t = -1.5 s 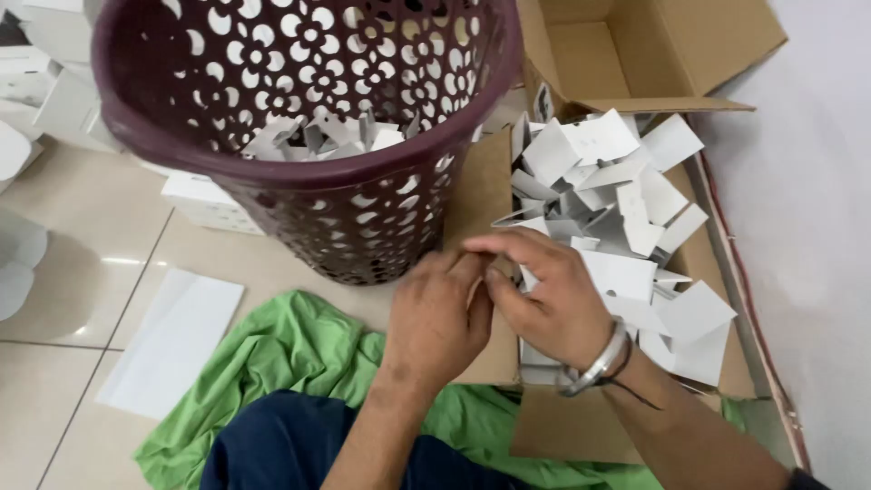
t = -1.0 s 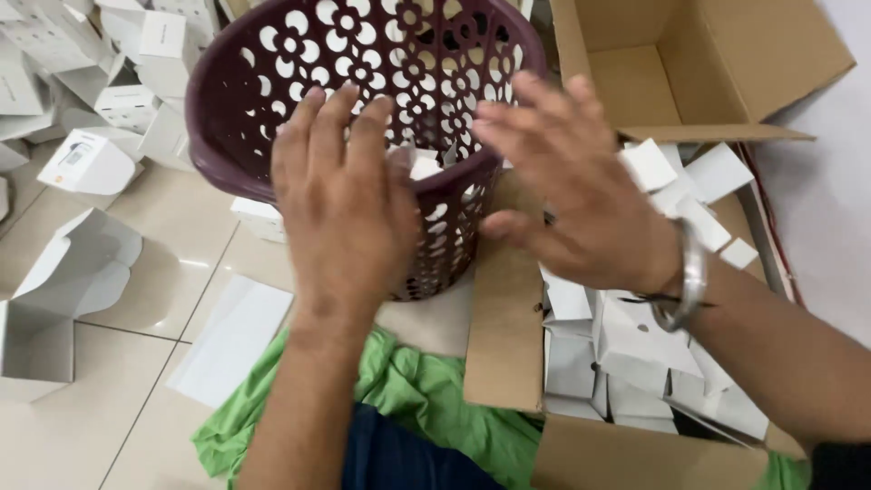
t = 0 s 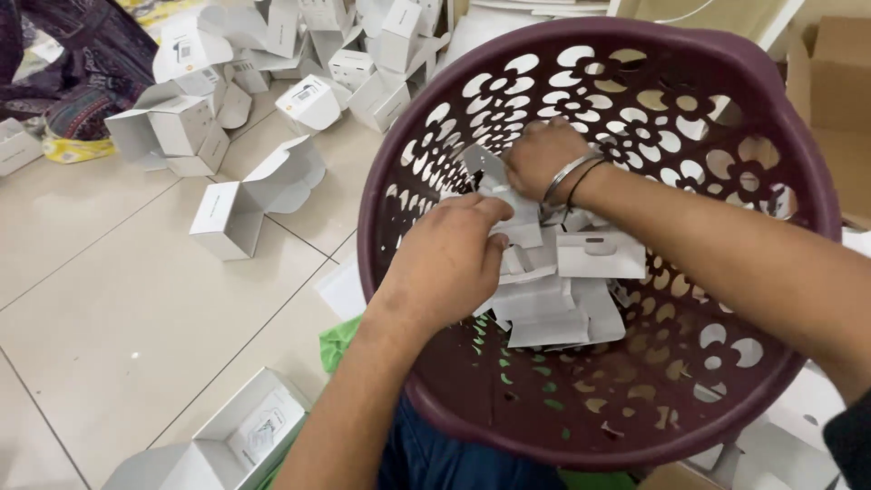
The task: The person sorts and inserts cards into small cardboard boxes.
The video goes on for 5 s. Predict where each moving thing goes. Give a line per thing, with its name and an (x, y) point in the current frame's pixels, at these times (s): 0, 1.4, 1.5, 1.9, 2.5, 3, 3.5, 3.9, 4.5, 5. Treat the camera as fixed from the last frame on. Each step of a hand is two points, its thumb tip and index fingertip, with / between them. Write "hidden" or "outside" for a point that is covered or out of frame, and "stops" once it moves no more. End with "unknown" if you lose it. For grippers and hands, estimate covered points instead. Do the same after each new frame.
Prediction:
purple perforated plastic basket: (599, 245) (490, 168) stops
small white box with hinged lid: (249, 433) (249, 433) (249, 433) (246, 439) (257, 437) (252, 437) (250, 434) (261, 433) (246, 435) (209, 450)
folded white cardboard insert with slot: (501, 197) (106, 476) (131, 464) (186, 421) (200, 450) (207, 449) (194, 455) (204, 448) (196, 440) (155, 445)
left hand: (498, 241)/(505, 218) outside/(70, 477) (95, 482)/(101, 460) (138, 444)/(137, 453) (194, 457)/(184, 470) (210, 462)/(150, 479) (217, 475)/(138, 481) (198, 477)/(153, 482) (195, 465)/(191, 466) (227, 418)/(236, 384)
right hand: (512, 172)/(521, 172) (156, 396)/(164, 381) (175, 407)/(178, 413) (211, 396)/(228, 395) (222, 434)/(240, 433) (257, 426)/(262, 416) (237, 440)/(245, 437) (246, 433)/(250, 422) (226, 463)/(240, 401) (232, 416)/(236, 356)

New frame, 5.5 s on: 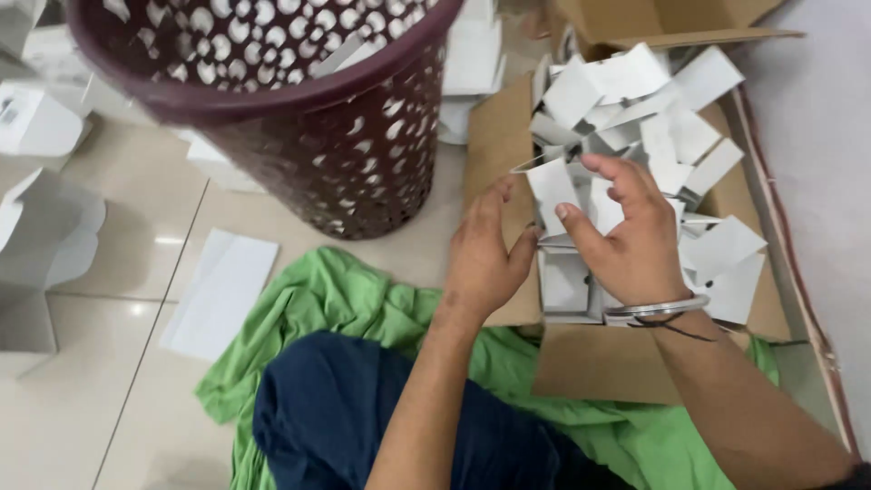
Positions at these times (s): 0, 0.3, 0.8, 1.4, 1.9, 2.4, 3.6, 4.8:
white cardboard insert with round hole: (551, 193) (551, 190) (447, 186) outside outside outside outside outside
left hand: (531, 231)/(506, 181) (579, 212)/(527, 204) (437, 217)/(440, 205) outside outside outside outside outside
right hand: (562, 210)/(585, 160) (594, 244)/(614, 200) (565, 262)/(577, 205) outside/(142, 453) outside outside/(66, 489) outside outside

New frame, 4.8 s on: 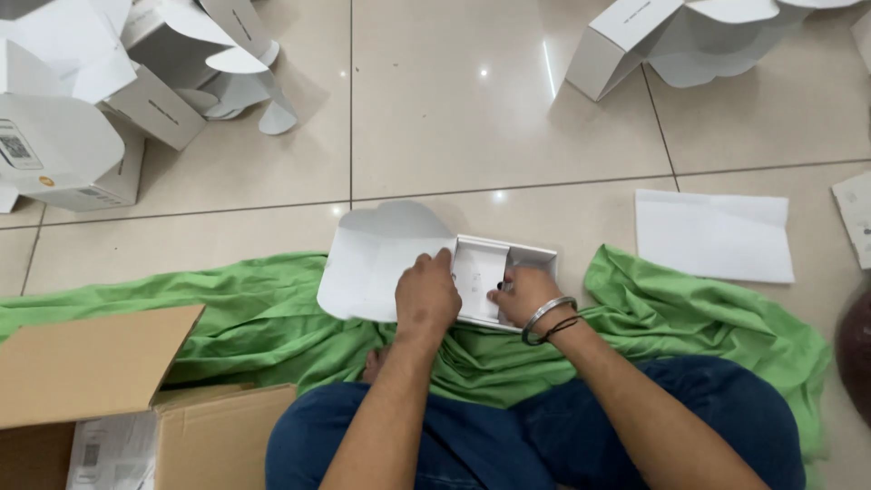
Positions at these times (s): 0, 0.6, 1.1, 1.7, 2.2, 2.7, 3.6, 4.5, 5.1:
small white box with hinged lid: (493, 282) (480, 277) (470, 284) (483, 262) (474, 267) (478, 285) (479, 270) hidden hidden
left hand: (445, 291)/(440, 270) (451, 296)/(430, 287) (407, 241)/(405, 216) (411, 184)/(444, 207) (423, 201)/(457, 216) (424, 233)/(435, 234) (467, 322)/(459, 243) (578, 302)/(570, 249) (669, 83)/(682, 8)
right hand: (490, 295)/(504, 289) (535, 292)/(540, 284) (504, 213)/(486, 202) (578, 187)/(512, 195) (591, 204)/(516, 216) (514, 266)/(531, 246) (469, 327)/(472, 255) (619, 261)/(652, 238) (631, 202)/(659, 183)

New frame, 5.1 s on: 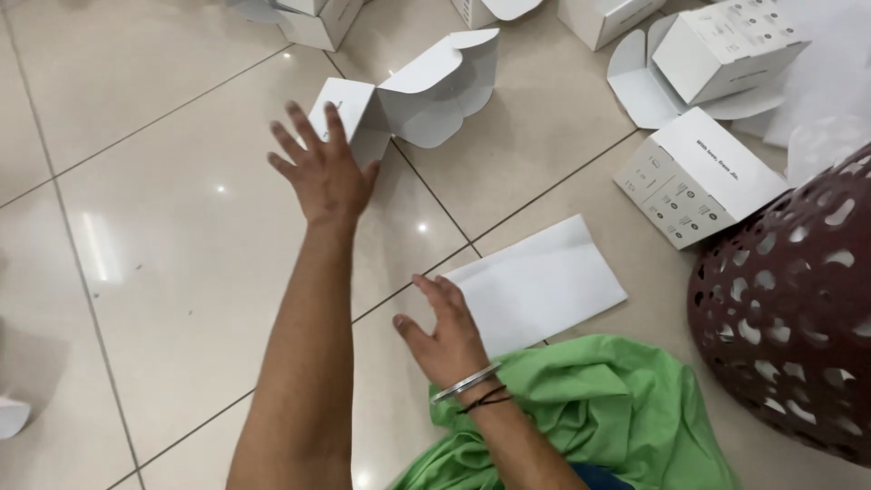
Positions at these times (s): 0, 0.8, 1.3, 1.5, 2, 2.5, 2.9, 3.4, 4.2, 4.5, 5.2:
small white box with hinged lid: (357, 120) (398, 317) (358, 382) (350, 405) (333, 401) stops
left hand: (378, 170)/(336, 107) outside/(340, 484) outside outside outside outside outside outside outside outside outside
right hand: (398, 319)/(420, 276) (375, 430)/(373, 399) (389, 483)/(369, 476) outside outside outside outside outside outside outside outside

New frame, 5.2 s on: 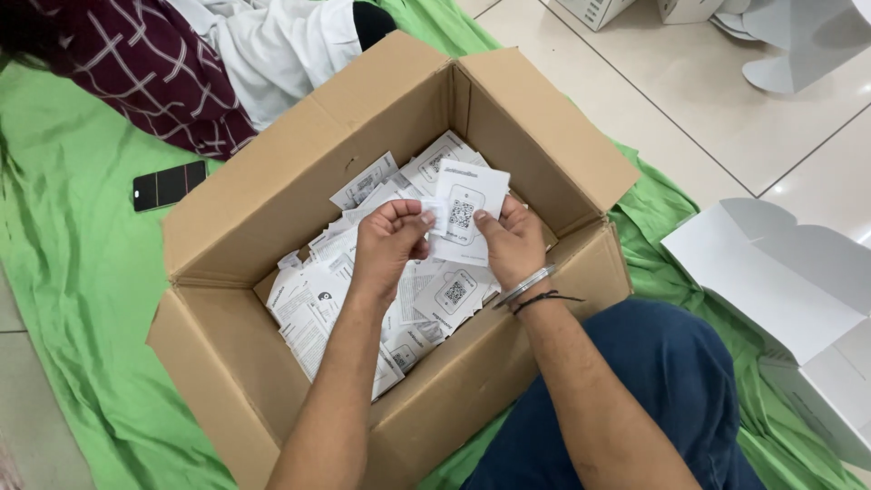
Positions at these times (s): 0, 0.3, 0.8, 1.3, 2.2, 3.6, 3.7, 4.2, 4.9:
small white box with hinged lid: (817, 347) (817, 347) (817, 347) (817, 347) (817, 347) (817, 347) (817, 347) (817, 347) (784, 331)
white printed card with device picture: (467, 212) (485, 208) (484, 202) (482, 204) (474, 210) (859, 362) (861, 365) outside (793, 334)
white printed card with round logo: hidden hidden hidden hidden (413, 205) (847, 325) outside outside hidden
left hand: (429, 215)/(424, 211) (413, 205)/(420, 202) (415, 275)/(402, 264) (384, 238)/(382, 216) (409, 226)/(405, 217) (844, 313)/(857, 328) outside outside/(870, 271) (838, 335)/(845, 322)
right hand: (482, 211)/(476, 197) (473, 215)/(478, 203) (478, 210)/(480, 193) (479, 210)/(480, 193) (476, 215)/(476, 198) outside outside outside (867, 352)/outside

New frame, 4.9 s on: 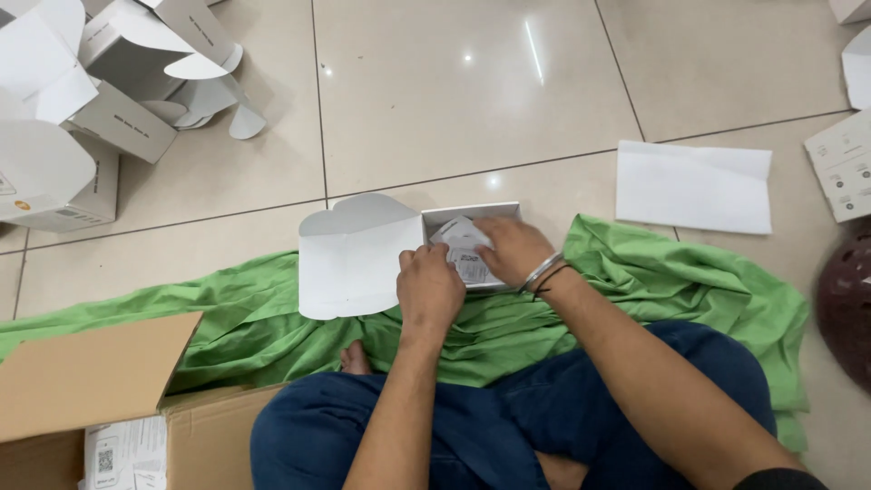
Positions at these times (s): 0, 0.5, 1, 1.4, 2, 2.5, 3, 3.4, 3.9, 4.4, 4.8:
small white box with hinged lid: (467, 248) (461, 245) (470, 244) (470, 243) (435, 221) stops
folded white cardboard insert with slot: hidden hidden hidden hidden hidden hidden outside outside outside hidden (602, 256)
left hand: (449, 265)/(446, 249) (457, 279)/(449, 263) (452, 270)/(449, 265) (457, 275)/(452, 265) (634, 280)/(644, 255) unknown
right hand: (478, 248)/(477, 221) (460, 252)/(458, 227) (459, 264)/(453, 229) (472, 260)/(461, 245) (682, 329)/(669, 305) outside outside outside outside unknown

